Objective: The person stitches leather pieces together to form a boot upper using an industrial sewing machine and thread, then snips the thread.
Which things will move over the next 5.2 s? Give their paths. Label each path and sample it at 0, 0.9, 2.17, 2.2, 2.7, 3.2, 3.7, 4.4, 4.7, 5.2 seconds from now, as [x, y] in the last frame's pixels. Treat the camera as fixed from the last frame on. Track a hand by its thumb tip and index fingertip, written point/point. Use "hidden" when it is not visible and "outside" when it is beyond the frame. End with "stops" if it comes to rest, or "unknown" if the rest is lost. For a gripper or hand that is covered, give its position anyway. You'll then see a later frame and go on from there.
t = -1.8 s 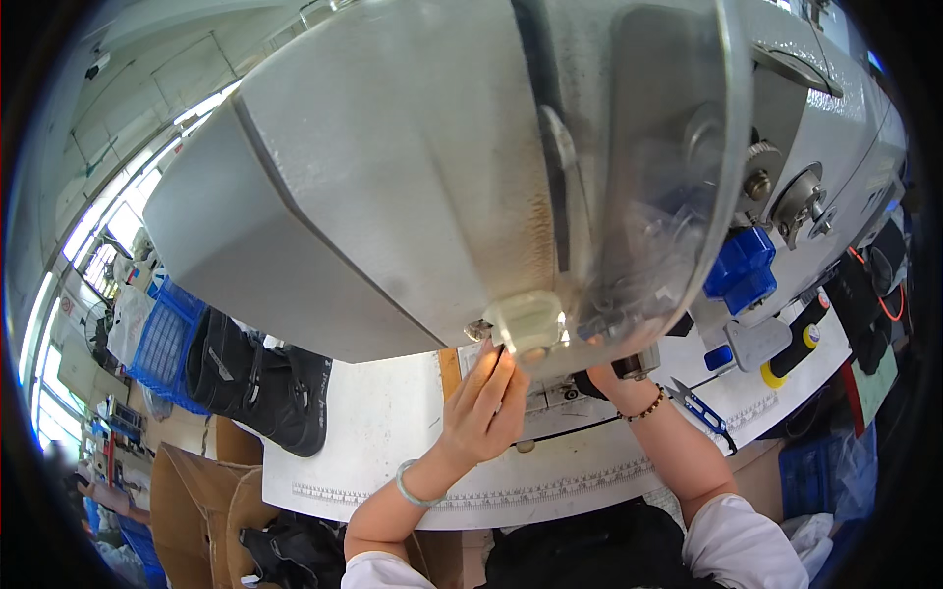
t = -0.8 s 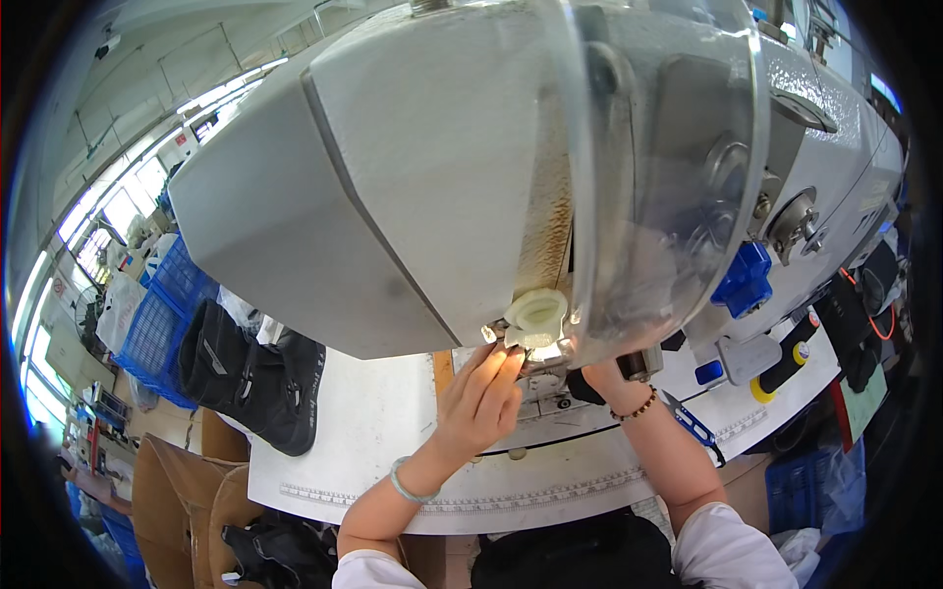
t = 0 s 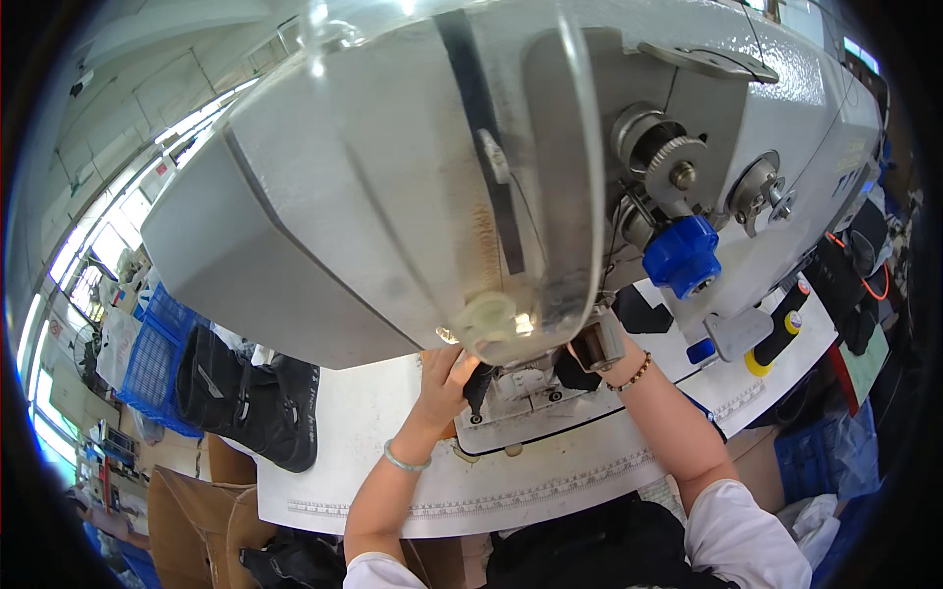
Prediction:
black leather boot upper: [479, 387] [491, 380] [461, 356] [463, 357] [398, 407] [393, 403] [391, 416] [394, 416] [388, 415] [382, 418]
left hand: [489, 363]/[482, 344] [489, 359]/[487, 343] [430, 339]/[432, 313] [429, 341]/[434, 312] [460, 417]/[470, 372] [469, 389]/[499, 347] [473, 409]/[509, 371] [472, 397]/[494, 364] [477, 402]/[506, 366] [486, 398]/[500, 374]
right hand: [558, 277]/[556, 267] [568, 258]/[551, 252] [513, 242]/[500, 253] [518, 241]/[506, 253] [570, 350]/[561, 369] [517, 382]/[500, 394] [526, 390]/[504, 392] [530, 371]/[525, 396] [528, 374]/[522, 398] [532, 379]/[512, 387]

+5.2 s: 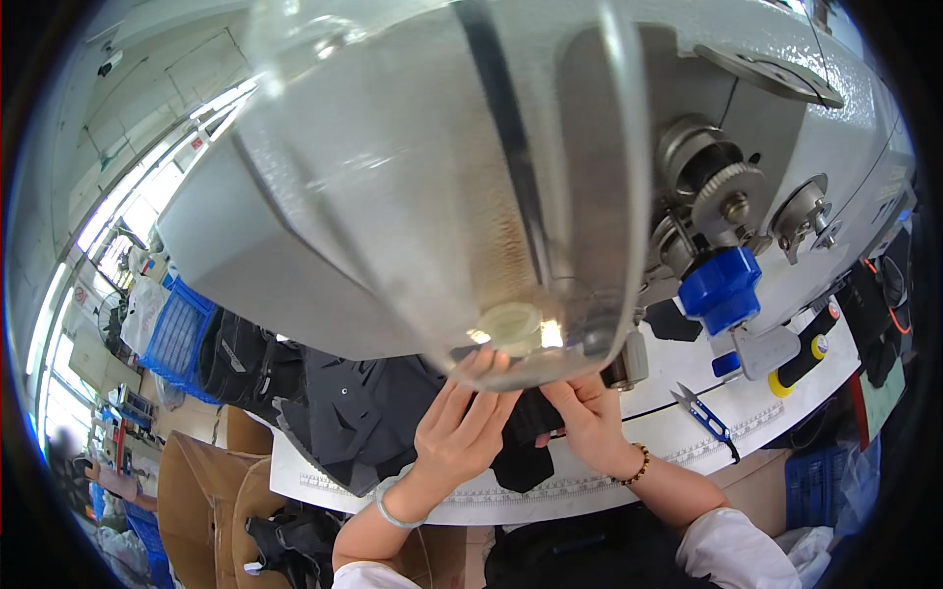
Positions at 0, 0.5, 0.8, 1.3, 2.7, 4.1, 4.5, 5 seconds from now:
black leather boot upper: [395, 408] [397, 407] [399, 403] [400, 403] [420, 426] [451, 471] [462, 475] [478, 487]
left hand: [500, 395]/[515, 373] [501, 392]/[518, 379] [504, 385]/[512, 373] [494, 380]/[510, 369] [508, 412]/[515, 378] [514, 371]/[497, 353] [514, 366]/[495, 343] [521, 392]/[481, 328]
right hand: [546, 380]/[526, 386] [541, 380]/[522, 381] [543, 376]/[525, 371] [539, 373]/[524, 372] [574, 385]/[581, 351] [535, 382]/[521, 396] [530, 407]/[538, 417] [552, 415]/[543, 424]

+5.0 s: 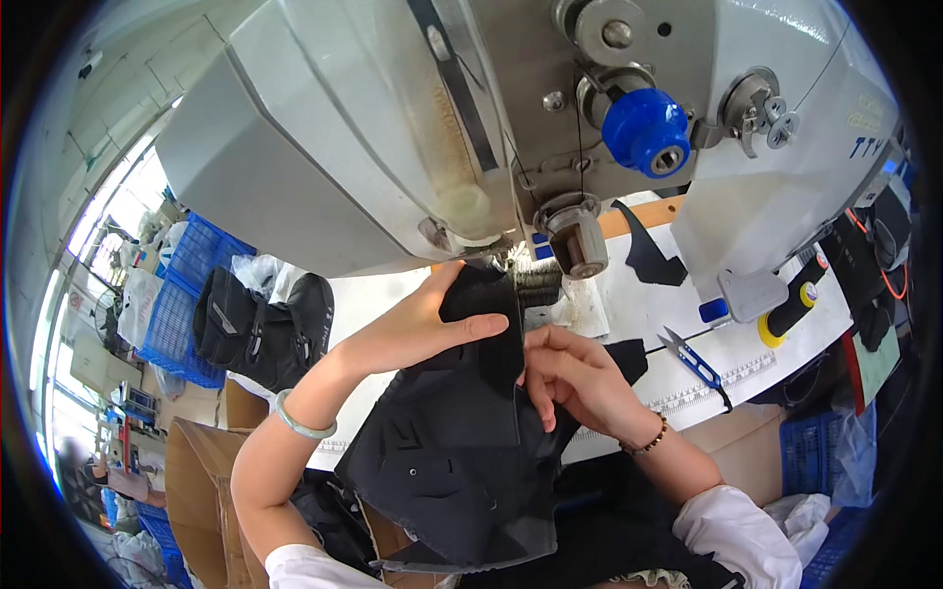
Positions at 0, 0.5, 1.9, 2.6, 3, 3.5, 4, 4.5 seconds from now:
black leather boot upper: [464, 427] [463, 430] [471, 426] [468, 413] [476, 409] [468, 409] [467, 407] [454, 405]
left hand: [502, 325]/[464, 269] [510, 338]/[469, 268] [516, 312]/[499, 280] [509, 306]/[495, 296] [507, 299]/[489, 275] [502, 302]/[487, 292] [496, 316]/[477, 291] [490, 304]/[476, 294]
right hand: [534, 347]/[526, 358] [524, 376]/[521, 389] [533, 365]/[545, 377] [531, 360]/[543, 374] [535, 344]/[546, 358] [528, 337]/[531, 341] [529, 315]/[530, 325] [528, 309]/[528, 310]

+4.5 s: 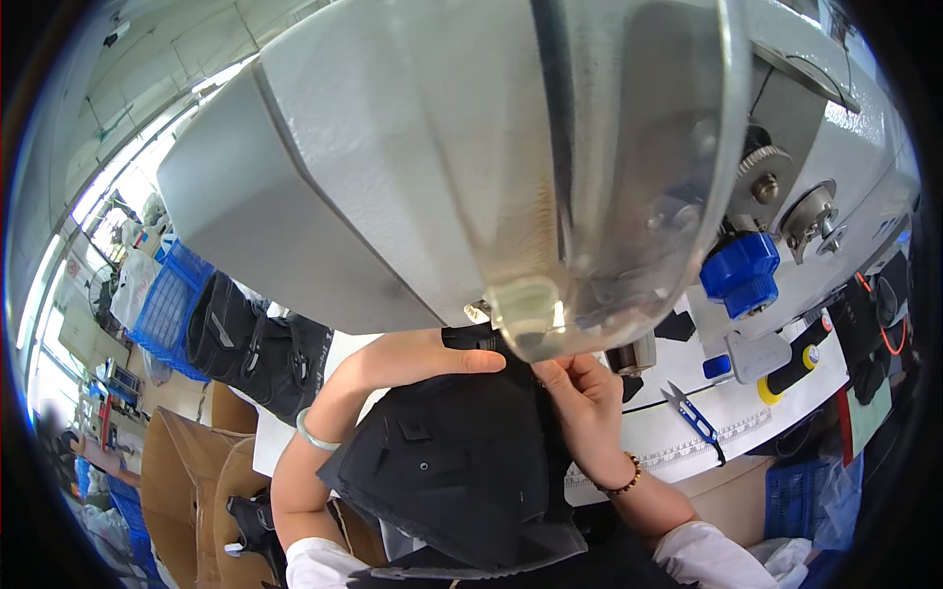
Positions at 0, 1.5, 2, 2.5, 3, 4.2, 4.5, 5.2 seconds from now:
black leather boot upper: [460, 454] [455, 447] [454, 438] [447, 465] [459, 452] [461, 440] [468, 442] [518, 462]
left hand: [508, 359]/[490, 342] [472, 335]/[491, 320] [493, 339]/[495, 327] [460, 332]/[477, 318] [493, 340]/[485, 304] [509, 339]/[485, 322] [498, 325]/[490, 331] [481, 340]/[470, 322]
right hand: [543, 364]/[541, 364] [551, 363]/[545, 350] [541, 392]/[545, 387] [536, 383]/[525, 364] [546, 379]/[542, 358] [555, 378]/[575, 353] [559, 370]/[583, 353] [564, 343]/[584, 345]

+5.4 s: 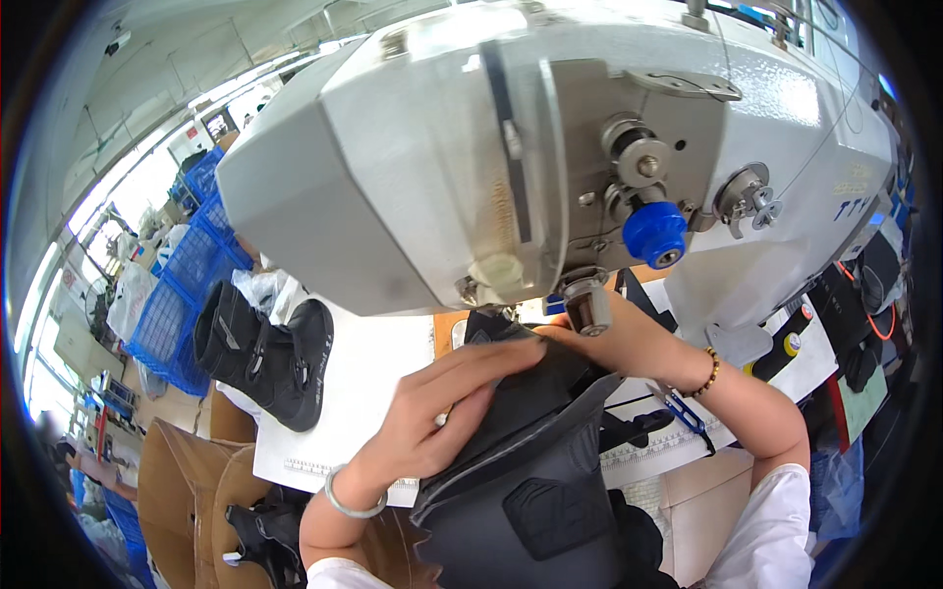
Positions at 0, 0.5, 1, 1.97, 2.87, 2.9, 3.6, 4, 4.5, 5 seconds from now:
black leather boot upper: [523, 449] [541, 438] [563, 441] [552, 450] [563, 443] [565, 443] [528, 440] [512, 441] [480, 440] [476, 439]
left hand: [478, 390]/[528, 360] [507, 414]/[565, 381] [532, 398]/[576, 367] [512, 537]/[592, 408] [560, 458]/[587, 379] [563, 459]/[588, 378] [526, 457]/[565, 380] [504, 459]/[547, 392] [464, 449]/[523, 393] [461, 436]/[522, 385]
right hand: [548, 335]/[563, 336] [561, 333]/[577, 335] [570, 337]/[556, 319] [566, 335]/[549, 316] [568, 343]/[552, 319] [567, 342]/[551, 319] [557, 334]/[550, 318] [558, 328]/[577, 339] [553, 335]/[567, 343] [552, 329]/[568, 338]

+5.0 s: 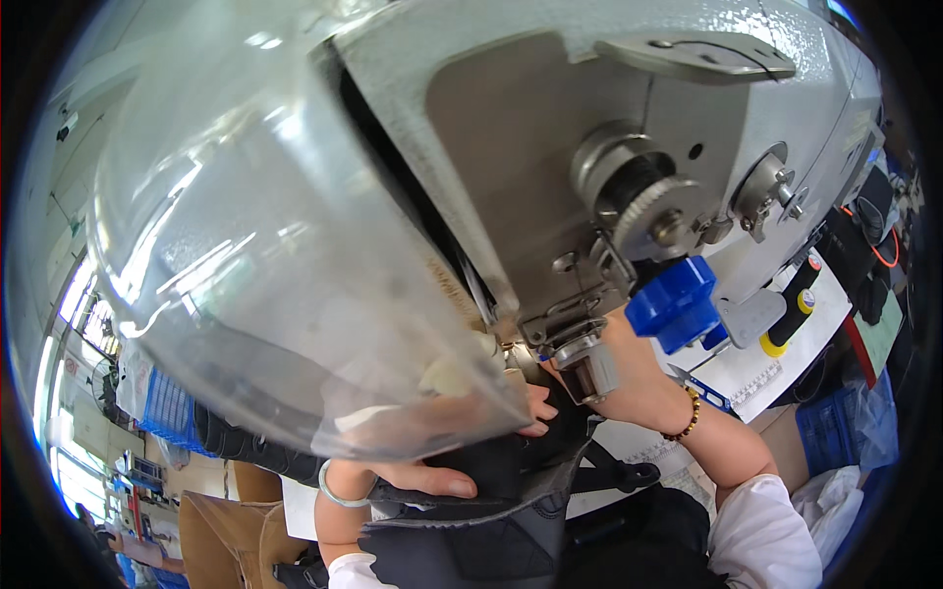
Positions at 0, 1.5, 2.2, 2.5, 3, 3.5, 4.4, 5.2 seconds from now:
black leather boot upper: [494, 489] [490, 489] [472, 512] [498, 523] [509, 530] [512, 533] [332, 514] [368, 470]
blue thread snips: [709, 393] [709, 393] [709, 393] [709, 393] [709, 393] [709, 393] outside [486, 517]
left hand: [476, 497]/[531, 423] [494, 481]/[543, 422] [412, 473]/[439, 430] [467, 493]/[470, 469] [454, 571]/[448, 568] [454, 577]/[457, 566] outside/[348, 588] [394, 543]/[400, 537]
right hand: [552, 353]/[571, 358] [557, 348]/[570, 351] [494, 462]/[520, 465] [541, 505]/[552, 495] [549, 575]/[555, 564] [690, 436]/[693, 416] outside [485, 490]/[450, 495]

